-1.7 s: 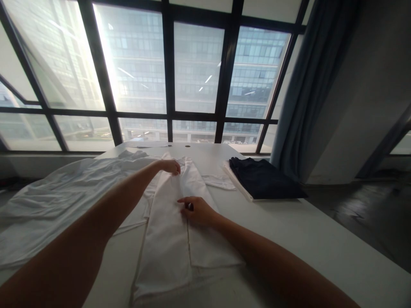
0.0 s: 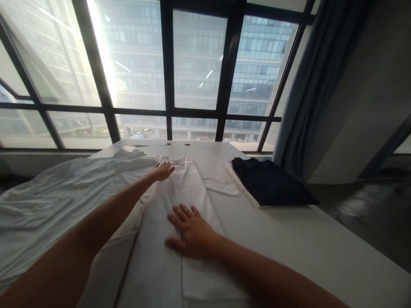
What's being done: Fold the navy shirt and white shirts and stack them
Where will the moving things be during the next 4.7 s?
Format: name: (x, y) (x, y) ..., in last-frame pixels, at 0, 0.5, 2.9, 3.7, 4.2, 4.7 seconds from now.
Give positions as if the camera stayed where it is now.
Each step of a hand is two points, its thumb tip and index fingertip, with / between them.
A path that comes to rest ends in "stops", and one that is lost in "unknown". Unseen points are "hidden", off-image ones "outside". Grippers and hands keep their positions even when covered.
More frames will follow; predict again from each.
white shirt: (176, 216) (176, 216) (180, 197) (181, 195) (178, 201) (190, 223)
left hand: (173, 169)/(172, 166) (163, 232)/(167, 215) (162, 179)/(158, 179) (169, 209)/(174, 199) (161, 245)/(169, 215) (171, 244)/(167, 245)
right hand: (163, 244)/(166, 215) (184, 240)/(183, 216) unknown

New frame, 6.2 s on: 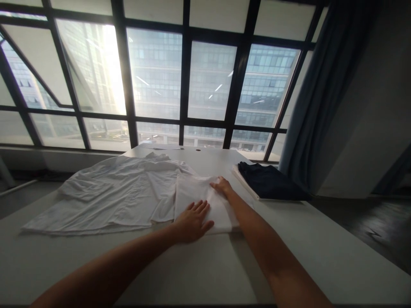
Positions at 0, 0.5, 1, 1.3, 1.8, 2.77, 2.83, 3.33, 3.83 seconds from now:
white shirt: (205, 203) (207, 203) (207, 198) (209, 198) (216, 186) (264, 177) (267, 177) stops
white long-sleeved shirt: (112, 190) (112, 190) (112, 190) (112, 190) (112, 190) (112, 190) (112, 190) (116, 192) (175, 201)
left hand: (214, 222)/(210, 205) (213, 220)/(210, 205) (199, 210)/(200, 201) (200, 211)/(200, 201) (194, 201)/(194, 197) (194, 202)/(193, 197) (193, 200)/(191, 195) (179, 210)/(176, 196) (239, 221)/(229, 208)
right hand: (210, 183)/(218, 177) (211, 179)/(214, 181) (221, 182)/(225, 187) (225, 195)/(228, 197) (232, 169)/(232, 166) unknown

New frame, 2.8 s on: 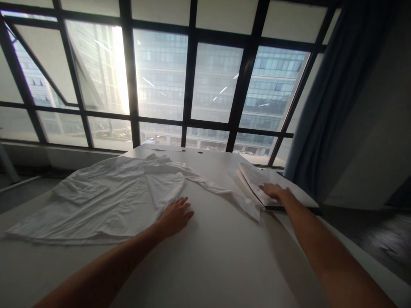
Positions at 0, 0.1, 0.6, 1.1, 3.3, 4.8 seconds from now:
white long-sleeved shirt: (116, 196) (116, 196) (111, 196) (173, 213) (191, 218) (182, 212)
left hand: (192, 212)/(192, 206) (191, 210)/(190, 203) (175, 221)/(174, 203) (243, 239)/(231, 220) unknown

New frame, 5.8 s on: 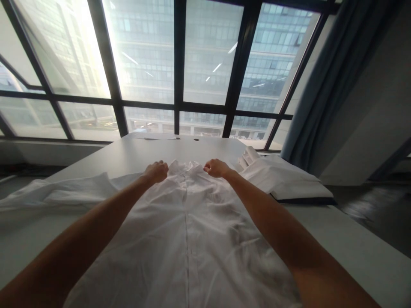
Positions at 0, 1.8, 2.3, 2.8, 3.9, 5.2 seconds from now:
white long-sleeved shirt: (186, 222) (185, 215) stops
left hand: (167, 168)/(167, 168) (171, 162)/(172, 160) (170, 170)/(173, 166) (171, 165)/(174, 161) (173, 153)/(169, 158) (176, 159)/(176, 157)
right hand: (204, 170)/(205, 171) (199, 164)/(201, 164) (203, 162)/(201, 159) (202, 169)/(204, 166) (198, 153)/(198, 156) (183, 164)/(183, 163)

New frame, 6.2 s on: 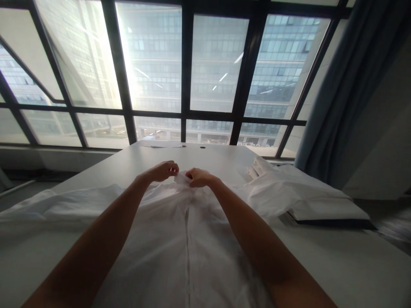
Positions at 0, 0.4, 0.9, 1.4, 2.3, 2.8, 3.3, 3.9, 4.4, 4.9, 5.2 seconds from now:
white long-sleeved shirt: (188, 235) (188, 234) (188, 234) (187, 234) (186, 227) (188, 233) (188, 233) (197, 232) stops
left hand: (179, 174)/(177, 175) (180, 172)/(180, 171) (181, 170)/(181, 169) (161, 182)/(161, 178) (177, 175)/(175, 174) (182, 182)/(180, 175) (186, 180)/(185, 174) (188, 187)/(190, 188) (194, 187)/(189, 192) (195, 185)/(193, 192) (193, 186)/(193, 192)
right hand: (192, 186)/(187, 184) (189, 177)/(191, 178) (201, 171)/(199, 172) (212, 180)/(209, 177) (203, 175)/(203, 173) (193, 183)/(198, 175) (196, 183)/(202, 174) (190, 191)/(194, 192) (194, 187)/(196, 191) (198, 187)/(195, 188) (197, 187)/(195, 187)

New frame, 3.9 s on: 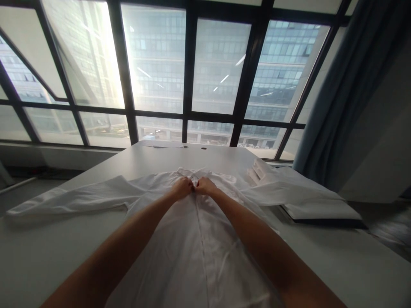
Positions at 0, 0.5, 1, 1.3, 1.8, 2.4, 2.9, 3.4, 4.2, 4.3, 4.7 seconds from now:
left hand: (190, 186)/(192, 187) (196, 186)/(191, 191) (198, 184)/(196, 191) (196, 185)/(196, 191) (198, 185)/(196, 192) (198, 187)/(196, 192) (194, 189)/(194, 179) (196, 182)/(195, 175) (195, 223)/(197, 222) unknown
right hand: (193, 190)/(196, 191) (197, 187)/(199, 190) (200, 186)/(198, 187) (200, 187)/(198, 187) (195, 187)/(197, 188) (197, 188)/(197, 192) (199, 186)/(200, 181) (204, 181)/(210, 174) (198, 226)/(203, 225) (198, 228)/(203, 226) (201, 223)/(205, 221)

